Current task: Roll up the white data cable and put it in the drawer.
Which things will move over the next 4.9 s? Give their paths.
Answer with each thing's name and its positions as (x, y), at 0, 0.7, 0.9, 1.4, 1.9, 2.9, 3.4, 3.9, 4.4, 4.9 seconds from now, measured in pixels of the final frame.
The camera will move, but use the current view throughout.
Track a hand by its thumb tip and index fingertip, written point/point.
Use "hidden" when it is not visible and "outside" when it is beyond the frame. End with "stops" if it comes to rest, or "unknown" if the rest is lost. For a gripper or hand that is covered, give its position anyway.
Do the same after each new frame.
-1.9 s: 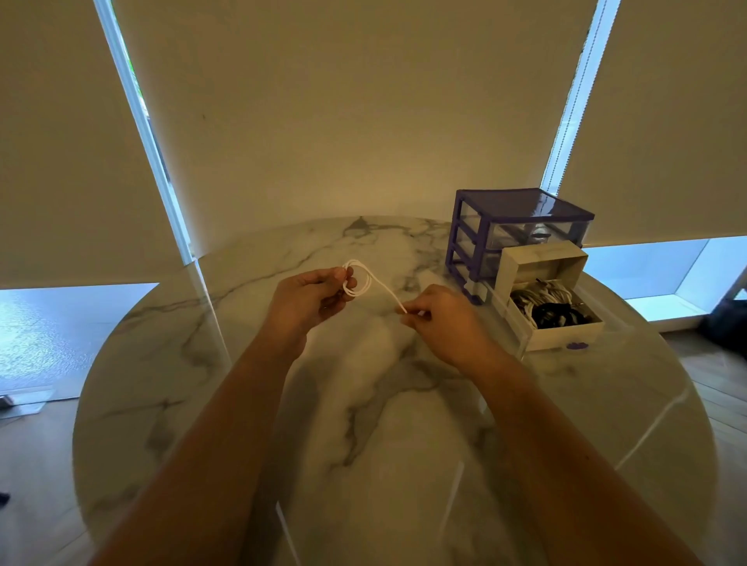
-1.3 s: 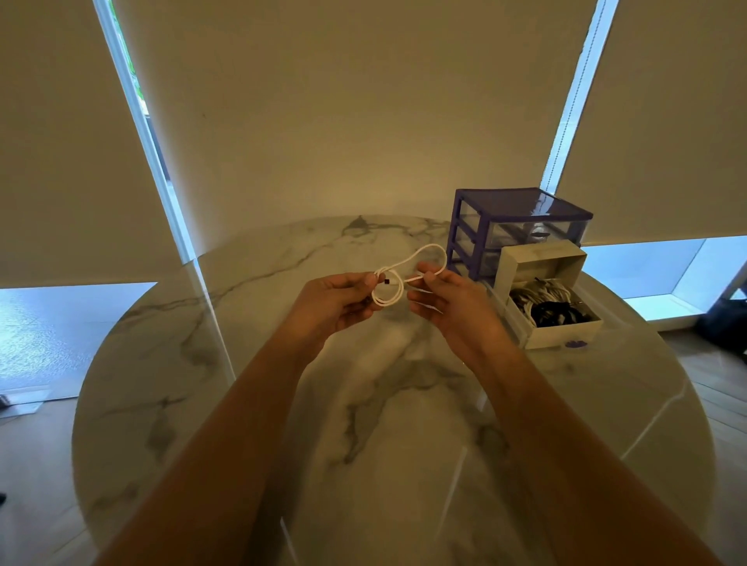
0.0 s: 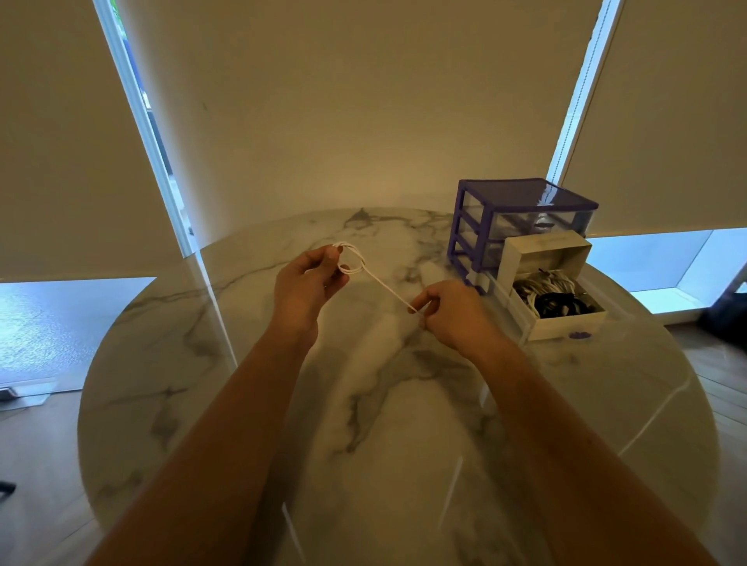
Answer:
white data cable: (353, 260) (379, 266) (388, 264) (382, 286) (379, 277) (388, 282) (361, 269) (378, 267) (384, 281) (377, 285)
left hand: (336, 251)/(339, 250) (363, 255)/(372, 254) (372, 260)/(383, 267) (375, 267)/(382, 266) (367, 259)/(375, 252) (374, 263)/(385, 262) (341, 252)/(351, 256) (368, 246)/(380, 252) (376, 266)/(388, 270) (382, 262)/(391, 272)
right hand: (428, 321)/(407, 312) (395, 285)/(391, 270) (412, 266)/(405, 255) (407, 278)/(398, 265) (427, 276)/(419, 275) (390, 300)/(389, 279) (404, 331)/(394, 315) (394, 280)/(388, 284) (408, 270)/(405, 266) (407, 276)/(402, 270)

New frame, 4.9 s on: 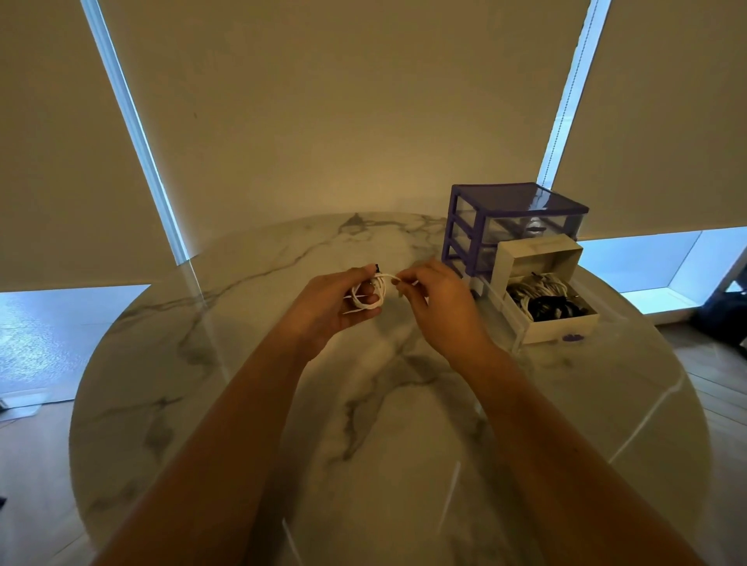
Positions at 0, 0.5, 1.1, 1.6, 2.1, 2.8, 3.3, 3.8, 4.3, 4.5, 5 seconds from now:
white data cable: (370, 291) (385, 296) (385, 287) (373, 289) (374, 294) (382, 283) (389, 280) (390, 284) (379, 285) (372, 283) (390, 278)
left hand: (374, 268)/(383, 278) (383, 276)/(389, 279) (376, 269)/(384, 271) (364, 266)/(373, 269) (367, 272)/(379, 271) (368, 268)/(371, 262) (373, 269)/(379, 261) (379, 272)/(384, 269) (369, 268)/(378, 277) (359, 265)/(370, 277) (375, 264)/(387, 275)
right hand: (400, 281)/(395, 276) (409, 276)/(402, 269) (380, 300)/(384, 281) (385, 326)/(381, 312) (388, 321)/(390, 313) (396, 296)/(383, 286) (385, 285)/(383, 272) (384, 291)/(377, 300) (381, 293)/(380, 293) (377, 294)/(374, 282) (396, 280)/(394, 269)

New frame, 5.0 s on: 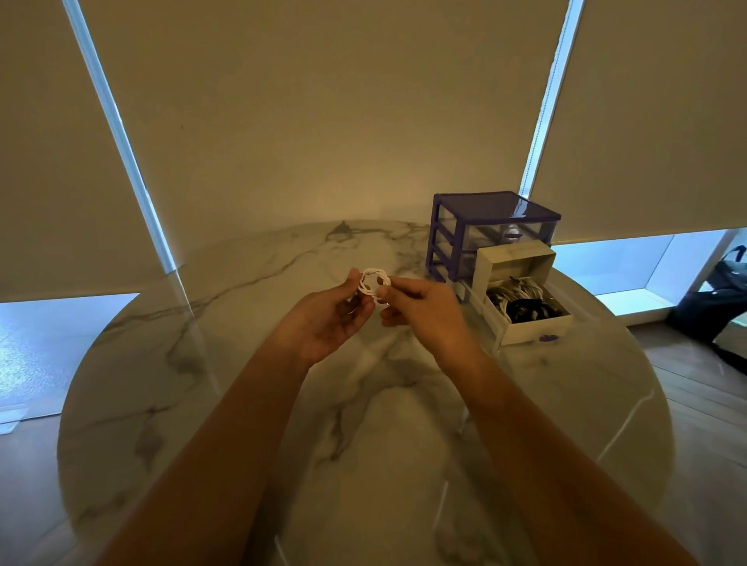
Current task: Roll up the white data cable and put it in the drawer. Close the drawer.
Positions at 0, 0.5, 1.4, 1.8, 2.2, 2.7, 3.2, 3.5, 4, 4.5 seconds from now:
white data cable: (375, 285) (474, 292) (540, 297) (534, 294) (538, 299) (538, 299) (538, 299) (538, 299) (538, 299) hidden
white cardboard box lid: (514, 263) (514, 263) (514, 263) (514, 263) (514, 263) (513, 260) (517, 262) (523, 269) (523, 286) (521, 295)
left hand: (361, 271)/(372, 282) (458, 292)/(463, 290) (536, 289)/(521, 289) (527, 285)/(517, 282) (505, 278)/(503, 282) (494, 248)/(495, 279) (496, 258)/(497, 271) (503, 265)/(500, 262) (517, 266)/(510, 292) (512, 281)/(503, 284)
right hand: (381, 287)/(379, 276) (486, 285)/(489, 287) (560, 290)/(553, 283) (556, 290)/(544, 279) (554, 277)/(545, 283) (540, 240)/(540, 263) (540, 248)/(547, 261) (549, 255)/(539, 246) (550, 258)/(550, 269) (540, 275)/(550, 290)

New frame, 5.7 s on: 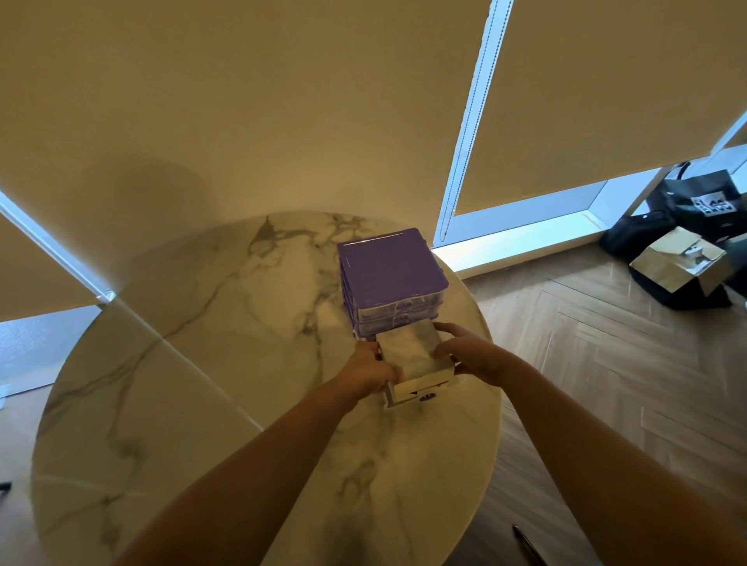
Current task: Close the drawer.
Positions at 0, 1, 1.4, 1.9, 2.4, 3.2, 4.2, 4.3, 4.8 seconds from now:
left hand: (400, 376)/(395, 352) (395, 375)/(378, 353) (394, 369)/(382, 354) (393, 370)/(381, 355) (395, 367)/(385, 349) (401, 368)/(380, 342) (400, 369)/(378, 337) (400, 369)/(379, 337) (401, 373)/(385, 344)
right hand: (429, 353)/(429, 329) (436, 357)/(437, 329) (432, 349)/(434, 325) (433, 350)/(437, 332) (431, 349)/(435, 329) (428, 354)/(433, 339) (431, 360)/(428, 335) (439, 362)/(435, 330) (437, 355)/(440, 342)

